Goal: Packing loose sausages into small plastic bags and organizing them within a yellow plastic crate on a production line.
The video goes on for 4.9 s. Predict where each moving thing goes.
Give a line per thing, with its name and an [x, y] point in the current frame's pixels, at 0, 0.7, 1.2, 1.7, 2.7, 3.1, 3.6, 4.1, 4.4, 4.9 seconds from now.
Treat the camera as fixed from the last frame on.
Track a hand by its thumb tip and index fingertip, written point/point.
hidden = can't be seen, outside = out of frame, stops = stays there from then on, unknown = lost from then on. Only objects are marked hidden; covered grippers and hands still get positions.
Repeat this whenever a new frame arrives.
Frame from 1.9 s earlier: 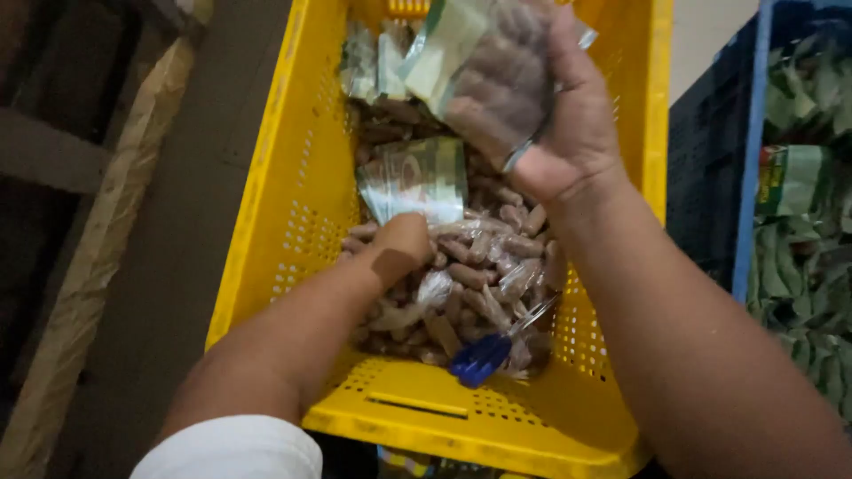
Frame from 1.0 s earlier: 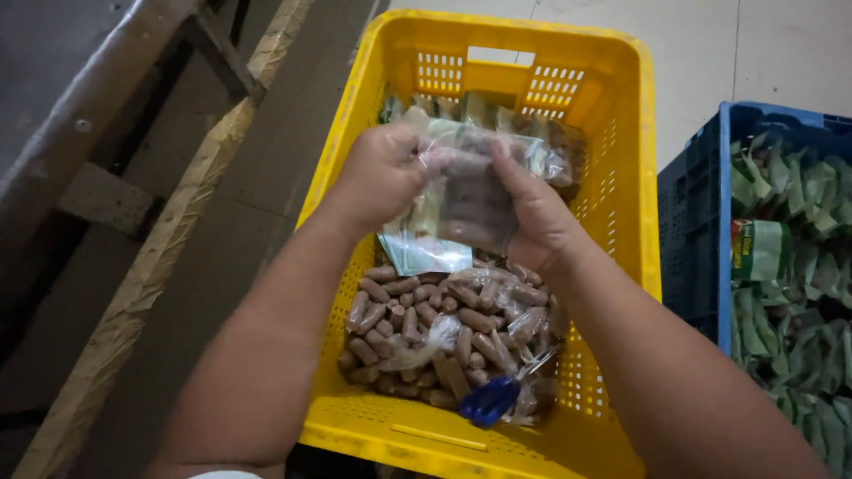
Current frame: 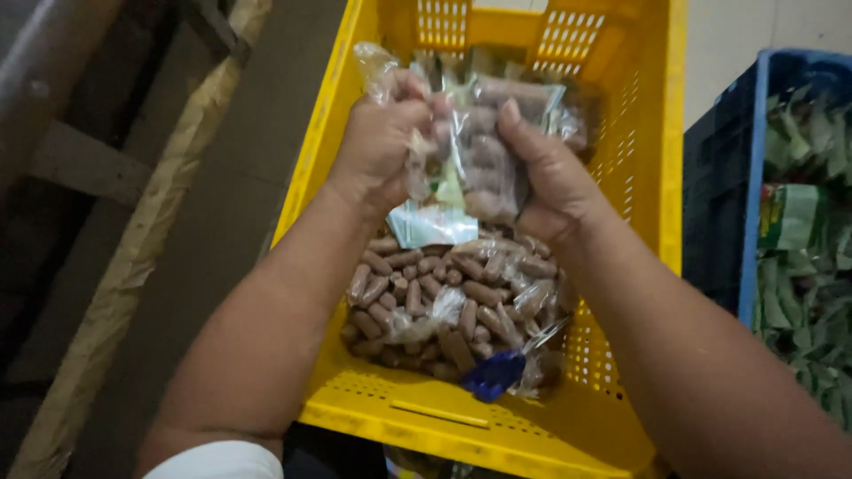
green and clear plastic pouch: [495, 146] [523, 103] [552, 111] [537, 119] [501, 136] [507, 92] [581, 51] [405, 48] [394, 83] [394, 83]
clear plastic casing scrap: [381, 73] [213, 359] hidden hidden hidden hidden hidden hidden hidden hidden
left hand: [440, 113]/[421, 101] [215, 311]/[227, 292] unknown
right hand: [499, 109]/[477, 133] [583, 82]/[518, 72] [570, 82]/[558, 73] [600, 74]/[552, 76] [708, 59]/[629, 56] [731, 78]/[696, 68] [720, 66]/[686, 63] [681, 63]/[656, 59] [639, 63]/[620, 61] [585, 76]/[573, 76]

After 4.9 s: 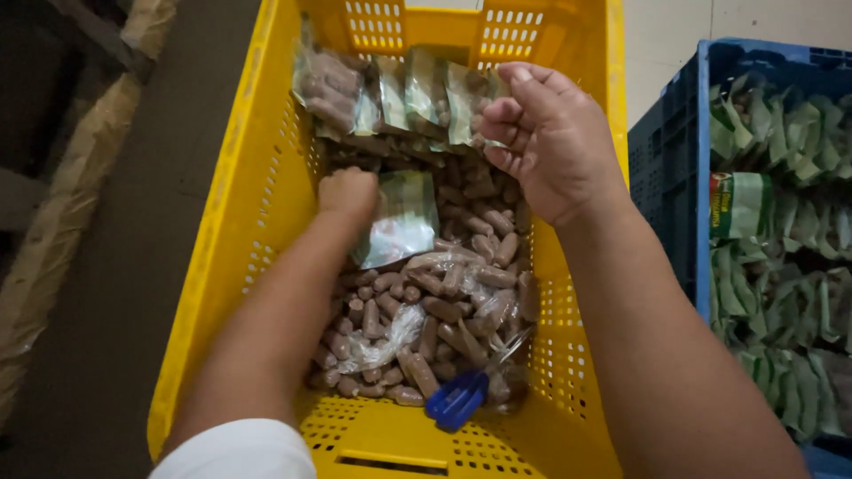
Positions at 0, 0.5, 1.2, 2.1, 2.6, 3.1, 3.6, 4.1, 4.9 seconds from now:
green and clear plastic pouch: [399, 216] [424, 124] [450, 174] [453, 170] [461, 183] [436, 197] [406, 186] [402, 144] [433, 115]
left hand: [371, 199]/[368, 189] [373, 147]/[376, 142] [417, 227]/[410, 211] [374, 274]/[363, 249] [374, 251]/[364, 245] [389, 212]/[378, 187] [397, 197]/[389, 194] [367, 161]/[351, 174] [326, 188]/[329, 178]
right hand: [513, 74]/[502, 74] [481, 82]/[422, 152] [447, 138]/[461, 144] [478, 141]/[447, 104] [480, 131]/[450, 117] [430, 147]/[418, 132] [398, 150]/[378, 133] [422, 134]/[391, 138] [447, 104]/[447, 103]

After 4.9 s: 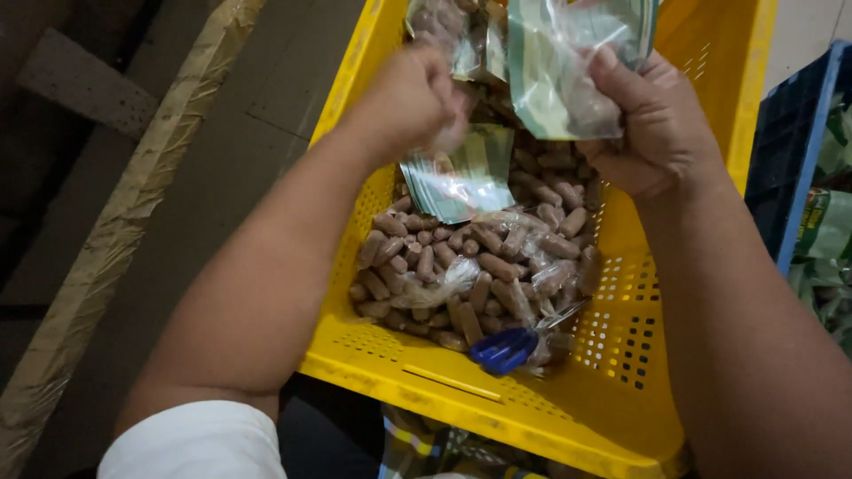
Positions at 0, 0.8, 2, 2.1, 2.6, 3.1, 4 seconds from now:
green and clear plastic pouch: [572, 64] [585, 42] [587, 56] [602, 66] [597, 63] [652, 8] [512, 122]
small brown sausage: hidden [456, 186] [503, 79] hidden hidden hidden hidden
small brown sausage: hidden hidden hidden hidden hidden [451, 98] [496, 114]
clear plastic casing scrap: [450, 133] hidden [465, 123] [471, 118] hidden hidden hidden
left hand: [434, 125]/[443, 114] [467, 195]/[445, 170] [491, 103]/[456, 79] [474, 107]/[476, 93] [409, 226]/[407, 214] [455, 128]/[475, 71] [482, 145]/[470, 127]
right hand: [596, 53]/[588, 53] [661, 16]/[579, 18] [591, 56]/[571, 48] [655, 26]/[598, 40] [693, 2]/[640, 30] outside [541, 82]/[498, 108]

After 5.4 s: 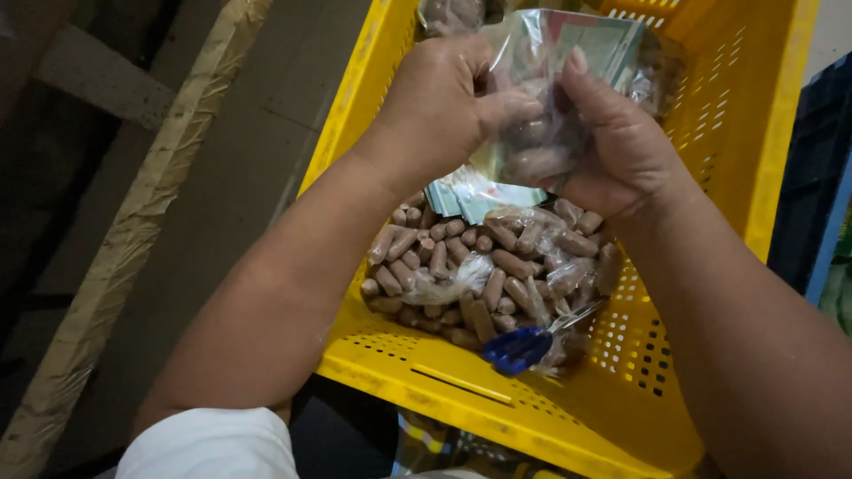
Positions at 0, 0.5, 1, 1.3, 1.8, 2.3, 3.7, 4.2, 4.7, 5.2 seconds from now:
green and clear plastic pouch: [549, 96] [572, 71] [623, 59] [613, 54] [643, 25] [613, 19] [578, 65] [586, 70] [647, 49] [624, 25]
small brown sausage: hidden hidden hidden hidden hidden outside [556, 69] hidden hidden hidden
clear plastic casing scrap: hidden [445, 143] hidden hidden hidden [404, 90] [522, 60] [488, 126] hidden hidden
left hand: [536, 107]/[510, 104] [479, 92]/[466, 46] [456, 227]/[439, 230] [465, 226]/[444, 230] [447, 246]/[438, 234] [460, 6]/outside [541, 64]/[546, 73] [512, 33]/[510, 28] [441, 230]/[433, 209] [469, 163]/[488, 147]
right hand: [568, 62]/[529, 75] [639, 17]/[592, 46] outside/[717, 36] outside outside outside [595, 42]/[558, 43] [630, 27]/[578, 18] outside/[720, 46] outside

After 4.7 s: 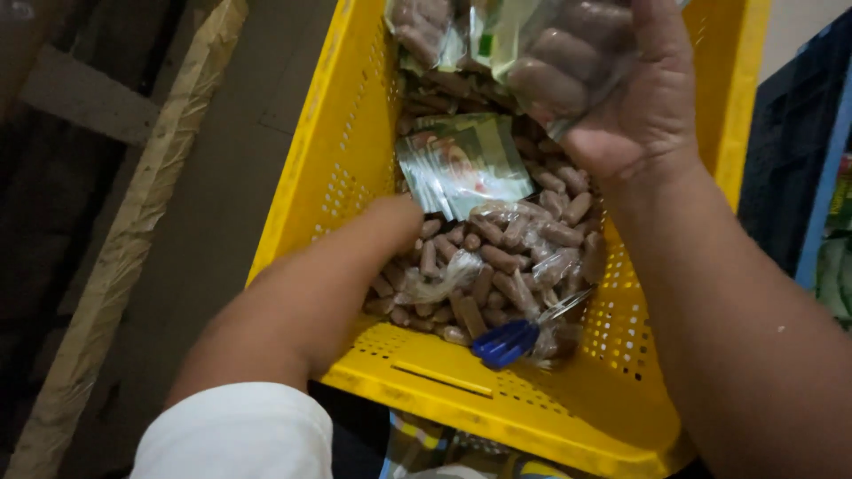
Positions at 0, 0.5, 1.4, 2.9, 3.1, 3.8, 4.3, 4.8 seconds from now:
green and clear plastic pouch: [566, 56] [556, 35] [516, 85] [598, 35] [591, 40] [559, 32] outside [436, 18]
small brown sausage: hidden [443, 147] [493, 66] hidden hidden hidden hidden hidden
left hand: [430, 237]/[422, 216] [441, 171]/[460, 154] [506, 71]/[484, 75] unknown
right hand: outside/[639, 47] outside [520, 49]/[488, 70] outside outside outside outside outside

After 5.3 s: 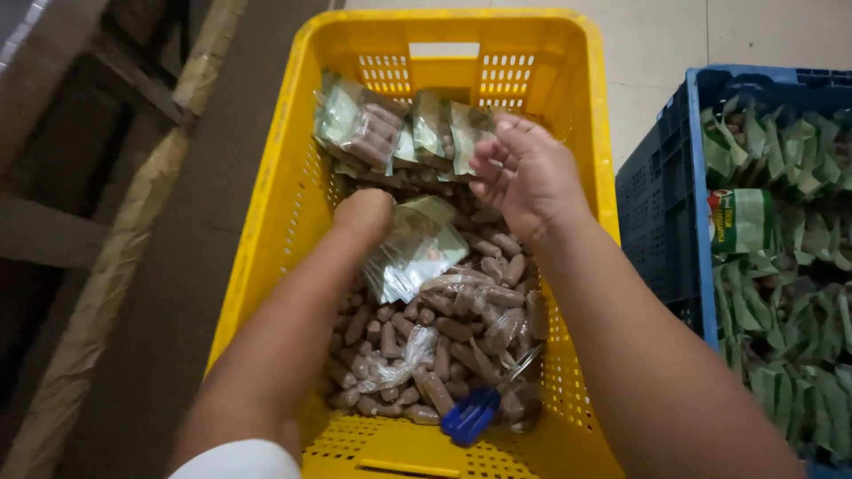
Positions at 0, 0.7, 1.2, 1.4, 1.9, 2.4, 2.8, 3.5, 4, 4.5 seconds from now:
green and clear plastic pouch: [418, 242] [433, 204] [417, 212] [446, 198] [431, 203] [426, 219] [434, 214] [398, 167] [395, 169] [432, 157]
small brown sausage: hidden hidden hidden hidden hidden [398, 221] [419, 227] [395, 208] hidden hidden
left hand: [384, 215]/[387, 217] [432, 251]/[407, 249] [402, 205]/[403, 203] [403, 205]/[403, 226] [397, 295]/[372, 286] [394, 246]/[388, 225] [418, 233]/[415, 227] [394, 210]/[382, 215] [379, 202]/[358, 218] [365, 243]/[369, 244]
right hand: [501, 119]/[503, 117] [418, 195]/[433, 196] [434, 177]/[443, 191] [457, 167]/[459, 156] [454, 171]/[425, 157] [426, 183]/[413, 165] [426, 167]/[414, 166] [433, 120]/[409, 148] [403, 193]/[405, 189] [442, 150]/[433, 143]

